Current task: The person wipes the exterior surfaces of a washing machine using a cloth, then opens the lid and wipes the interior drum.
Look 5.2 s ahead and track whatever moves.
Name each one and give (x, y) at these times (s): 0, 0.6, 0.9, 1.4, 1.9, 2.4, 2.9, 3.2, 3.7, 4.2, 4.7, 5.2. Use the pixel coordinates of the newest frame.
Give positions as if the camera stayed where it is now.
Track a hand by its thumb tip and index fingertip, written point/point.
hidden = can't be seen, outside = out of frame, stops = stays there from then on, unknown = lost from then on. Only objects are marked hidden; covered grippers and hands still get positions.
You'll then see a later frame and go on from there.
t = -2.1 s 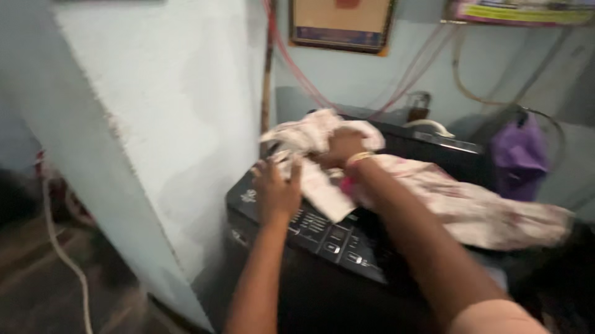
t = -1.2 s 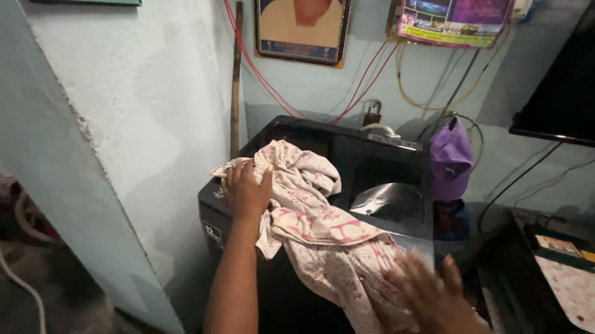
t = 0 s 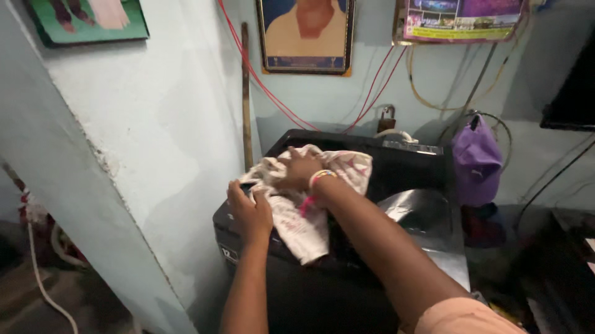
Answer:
white and pink patterned cloth: (302, 199) (438, 232) (426, 276) (394, 171) (307, 194) (410, 238) (398, 164) (334, 154) (318, 204) (409, 227) (316, 191) (327, 144)
left hand: (256, 190)/(237, 181) (270, 190)/(268, 191) (274, 192)/(272, 193) (287, 188)/(284, 192) (266, 181)/(249, 181) (268, 180)/(276, 193) (276, 183)/(275, 182) (275, 175)/(274, 180) (273, 176)/(262, 172) (263, 180)/(268, 191) (269, 182)/(259, 177) (266, 179)/(265, 181)
right hand: (273, 189)/(278, 159) (405, 220)/(411, 177) (402, 271)/(406, 204) (361, 159)/(390, 141) (265, 195)/(273, 174) (384, 241)/(388, 190) (363, 161)/(380, 142) (301, 148)/(318, 140) (288, 207)/(280, 179) (391, 242)/(380, 196) (282, 195)/(276, 172) (304, 132)/(307, 128)

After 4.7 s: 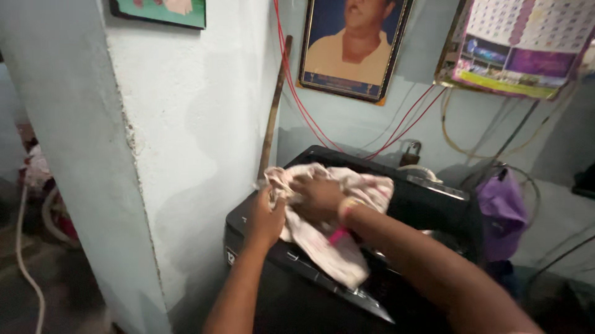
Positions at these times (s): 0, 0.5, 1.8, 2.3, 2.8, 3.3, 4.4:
white and pink patterned cloth: (330, 212) (340, 165) (467, 216) (479, 261) (428, 225) (381, 181) (319, 208)
left hand: (283, 194)/(272, 187) (283, 190)/(279, 192) (282, 194)/(279, 202) (283, 193)/(278, 206) (283, 196)/(277, 211) (297, 199)/(285, 211) (280, 189)/(257, 182)
right hand: (294, 210)/(291, 184) (319, 149)/(322, 145) (450, 200)/(456, 204) (444, 252)/(452, 247) (389, 215)/(384, 200) (351, 163)/(353, 161) (270, 214)/(264, 207)

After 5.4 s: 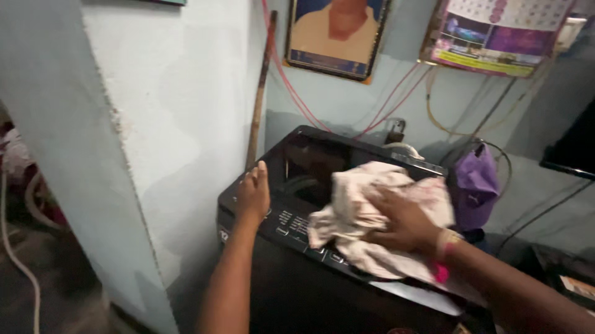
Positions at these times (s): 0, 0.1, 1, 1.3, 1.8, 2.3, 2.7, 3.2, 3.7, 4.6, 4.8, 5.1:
white and pink patterned cloth: (381, 220) (349, 211) (403, 176) (433, 219) (374, 254) (279, 168) (336, 155) (424, 207) (329, 217) (387, 165) (431, 190) (420, 242)
left hand: (262, 166)/(264, 172) (260, 163)/(263, 170) (269, 169)/(266, 176) (273, 171)/(270, 178) (247, 164)/(249, 173) (255, 168)/(246, 162) (275, 180)/(264, 177) (273, 173)/(268, 174) (258, 160)/(263, 178) (268, 170)/(261, 170) (270, 169)/(265, 171) (272, 167)/(269, 174)
right hand: (367, 240)/(367, 190) (334, 231)/(330, 183) (378, 184)/(391, 151) (423, 239)/(433, 197) (369, 276)/(361, 234) (256, 180)/(257, 154) (315, 160)/(324, 138) (413, 222)/(419, 194) (322, 235)/(314, 199) (367, 168)/(376, 158) (411, 194)/(423, 180) (417, 260)/(415, 222)

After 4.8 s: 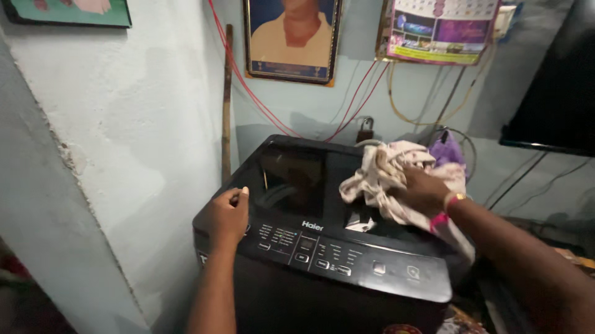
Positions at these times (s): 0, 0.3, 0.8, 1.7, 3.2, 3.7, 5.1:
white and pink patterned cloth: (409, 186) (407, 239) (295, 205) (371, 230) (370, 265) (355, 255) (407, 229)
left hand: (247, 190)/(242, 193) (249, 188)/(247, 195) (238, 183)/(238, 188) (235, 187)/(229, 190) (226, 187)/(212, 186) (219, 183)/(219, 182) (242, 181)/(241, 189)
right hand: (391, 192)/(400, 177) (407, 258)/(399, 220) (276, 221)/(273, 192) (366, 247)/(362, 205) (379, 285)/(360, 250) (363, 275)/(342, 235) (415, 245)/(412, 207)

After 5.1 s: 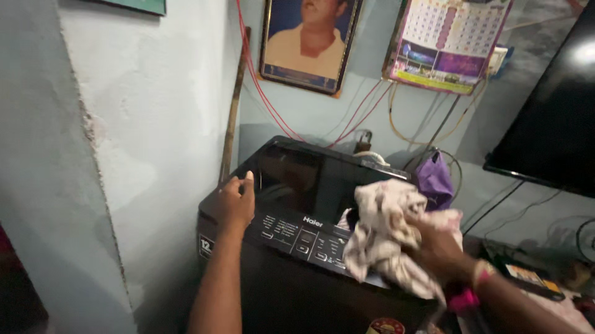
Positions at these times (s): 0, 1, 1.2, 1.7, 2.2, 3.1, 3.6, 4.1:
white and pink patterned cloth: (398, 237) (269, 173) (318, 173) (396, 225) (331, 242) (286, 218) (283, 207) (274, 199)
left hand: (250, 175)/(247, 183) (249, 180)/(237, 173) (252, 182)/(246, 189) (252, 180)/(248, 188) (248, 184)/(244, 194) (247, 184)/(236, 177) (303, 213)/(279, 182) (285, 209)/(268, 183)
right hand: (404, 252)/(404, 217) (255, 181)/(266, 171) (308, 178)/(321, 168) (397, 237)/(398, 206) (335, 258)/(326, 218) (284, 214)/(278, 197) (302, 199)/(305, 189) (315, 188)/(318, 184)

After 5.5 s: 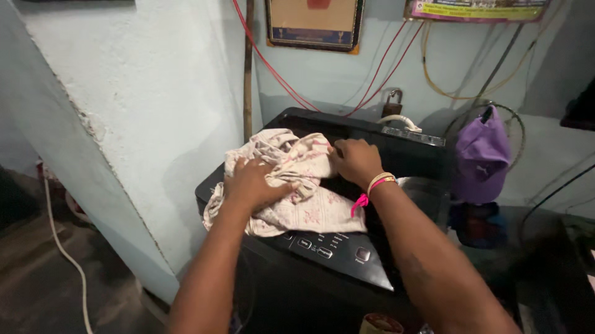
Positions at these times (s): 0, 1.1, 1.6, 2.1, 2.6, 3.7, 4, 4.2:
white and pink patterned cloth: (284, 186) (267, 187) (344, 231) (247, 180) (346, 224) (337, 240) (309, 170) (270, 170)
left hand: (295, 192)/(274, 165) (277, 194)/(252, 172) (353, 237)/(340, 203) (251, 184)/(228, 170) (368, 230)/(348, 191) (349, 241)/(338, 207) (318, 177)/(307, 152) (283, 173)/(261, 157)
right hand: (327, 151)/(338, 153) (329, 139)/(333, 149) (356, 127)/(362, 142) (348, 128)/(355, 138) (341, 129)/(347, 138) (322, 140)/(334, 145) (325, 158)/(331, 155) (327, 159)/(337, 158)

